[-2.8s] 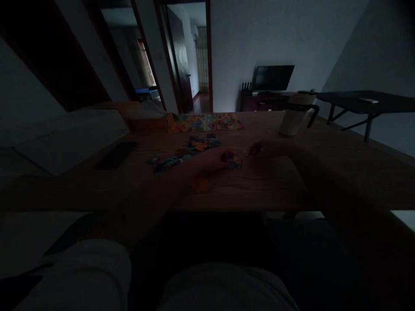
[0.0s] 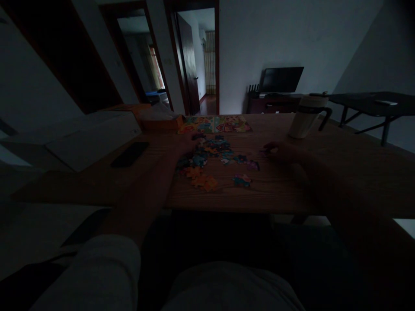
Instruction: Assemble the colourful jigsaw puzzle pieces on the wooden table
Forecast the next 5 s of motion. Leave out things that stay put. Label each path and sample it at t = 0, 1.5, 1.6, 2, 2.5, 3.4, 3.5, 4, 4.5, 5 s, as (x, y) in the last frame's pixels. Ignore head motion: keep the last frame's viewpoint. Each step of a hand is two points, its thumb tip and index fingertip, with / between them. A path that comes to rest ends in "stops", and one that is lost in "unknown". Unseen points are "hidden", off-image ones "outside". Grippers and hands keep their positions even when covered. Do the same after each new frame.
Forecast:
orange joined puzzle section: (200, 179) (205, 185) (210, 200) (215, 194) hidden hidden hidden hidden hidden hidden
left hand: (201, 140)/(203, 137) (208, 205)/(210, 181) (208, 219)/(214, 190) (211, 195)/(217, 190) (209, 151)/(207, 153) (195, 142)/(195, 143) unknown
right hand: (265, 155)/(262, 150) (265, 156)/(261, 153) (264, 156)/(261, 153) (264, 156)/(261, 153) (263, 156)/(261, 154) (264, 156)/(262, 154) (264, 156)/(262, 154) (256, 180)/(259, 175) (259, 173)/(253, 166) (257, 175)/(251, 167)

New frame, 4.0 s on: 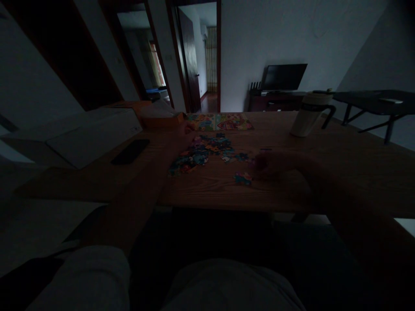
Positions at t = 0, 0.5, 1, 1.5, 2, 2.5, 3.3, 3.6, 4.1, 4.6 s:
purple puzzle piece: (254, 162) (251, 166) (251, 165) (248, 169) (255, 165) stops
purple patterned puzzle piece: hidden hidden hidden (236, 150) (243, 155) (244, 160) stops
left hand: (195, 134)/(194, 131) (240, 156)/(244, 148) unknown
right hand: (256, 178)/(260, 172) (259, 171)/(254, 163) (258, 173)/(251, 165) (256, 175)/(249, 167) (262, 173)/(257, 165) (259, 169)/(255, 160) (255, 168)/(255, 162) stops

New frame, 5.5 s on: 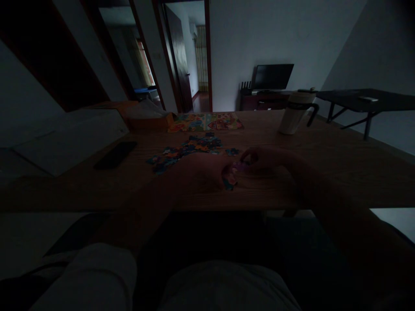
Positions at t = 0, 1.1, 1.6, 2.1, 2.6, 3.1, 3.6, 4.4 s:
teal and pink puzzle piece: (230, 181) (230, 163) (231, 173) (232, 176) (232, 175) (233, 175) (235, 176) (241, 176)
purple patterned puzzle piece: (236, 165) (233, 175) (233, 170) (233, 165) (233, 165) (234, 165) (234, 166) hidden
left hand: (225, 189)/(231, 174) (227, 158)/(228, 151) (232, 171)/(229, 166) (232, 176)/(229, 168) (229, 179)/(229, 171) (229, 185)/(228, 173) (231, 184)/(230, 174) (240, 186)/(241, 175)

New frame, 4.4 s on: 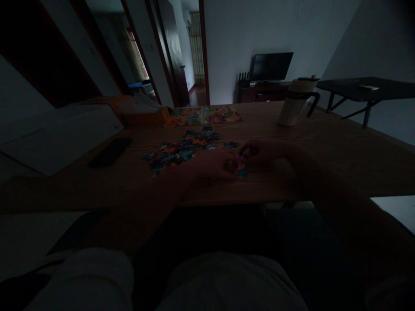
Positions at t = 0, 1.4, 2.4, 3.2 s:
teal and pink puzzle piece: (239, 170) (238, 171) (231, 166) (231, 166)
left hand: (239, 179)/(240, 168) (246, 182)/(240, 163) (231, 174)/(228, 162) (232, 175)/(237, 166)

